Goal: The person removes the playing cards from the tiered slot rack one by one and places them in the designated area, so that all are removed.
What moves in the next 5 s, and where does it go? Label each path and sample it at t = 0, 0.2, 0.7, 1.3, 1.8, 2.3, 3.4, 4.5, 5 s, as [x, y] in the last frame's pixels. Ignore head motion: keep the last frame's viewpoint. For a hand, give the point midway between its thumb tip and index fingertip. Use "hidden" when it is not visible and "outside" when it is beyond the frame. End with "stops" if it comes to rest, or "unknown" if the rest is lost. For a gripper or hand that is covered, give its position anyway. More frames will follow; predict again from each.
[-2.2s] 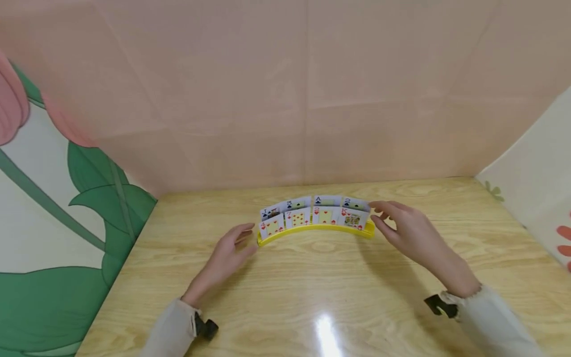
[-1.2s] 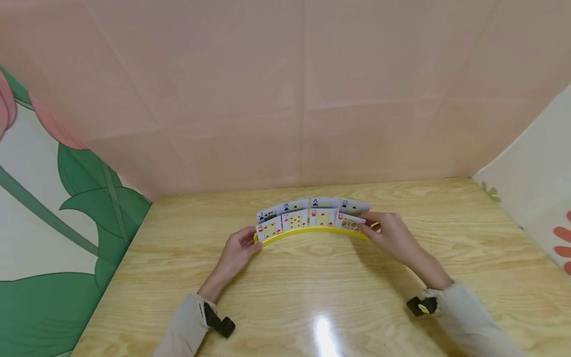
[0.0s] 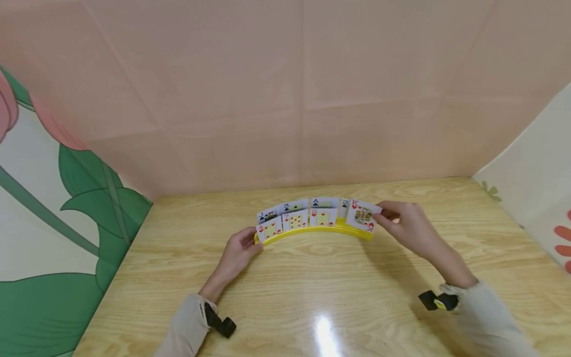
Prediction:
king of hearts card: [363, 216] [367, 213] [374, 203] [390, 189] [391, 183] [383, 196] [372, 209] stops
right hand: [382, 215] [386, 209] [398, 201] [411, 186] [412, 175] [401, 191] [387, 211] [385, 213] [392, 209]

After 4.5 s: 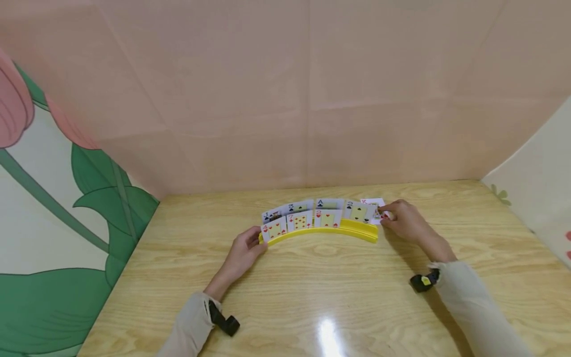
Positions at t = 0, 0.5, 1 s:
right hand: [391, 215] [397, 211] [394, 202]

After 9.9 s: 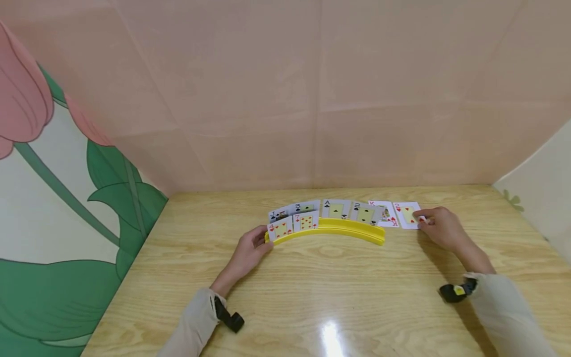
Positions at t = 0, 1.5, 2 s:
right hand: [427, 220] [421, 211] [402, 192]

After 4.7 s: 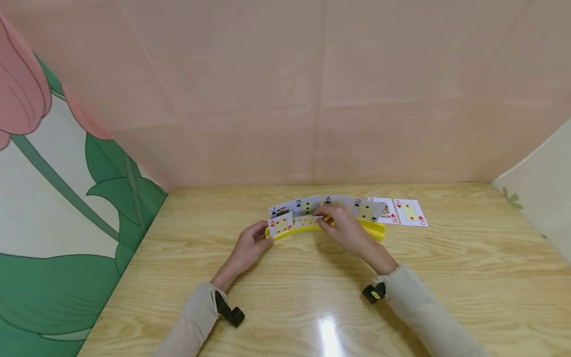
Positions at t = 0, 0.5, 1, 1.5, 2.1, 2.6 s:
seven of diamonds card: [308, 221] [309, 220] [309, 220] [311, 219] [315, 207] [330, 203]
right hand: [325, 220] [324, 220] [325, 219] [328, 215] [332, 198] [351, 202]

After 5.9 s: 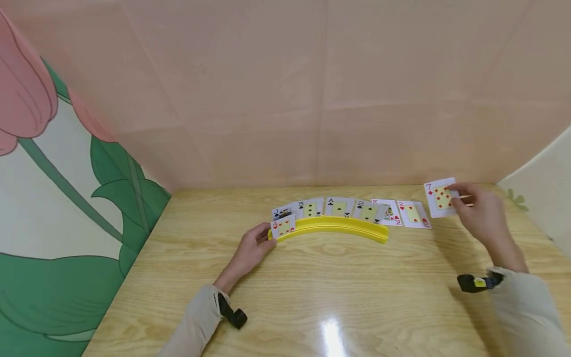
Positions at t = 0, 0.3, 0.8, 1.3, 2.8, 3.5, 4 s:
seven of diamonds card: [443, 197] [443, 202] [445, 213] [443, 216] stops
right hand: [462, 193] [464, 199] [462, 213] [459, 218] [457, 218] [454, 210] [442, 195]

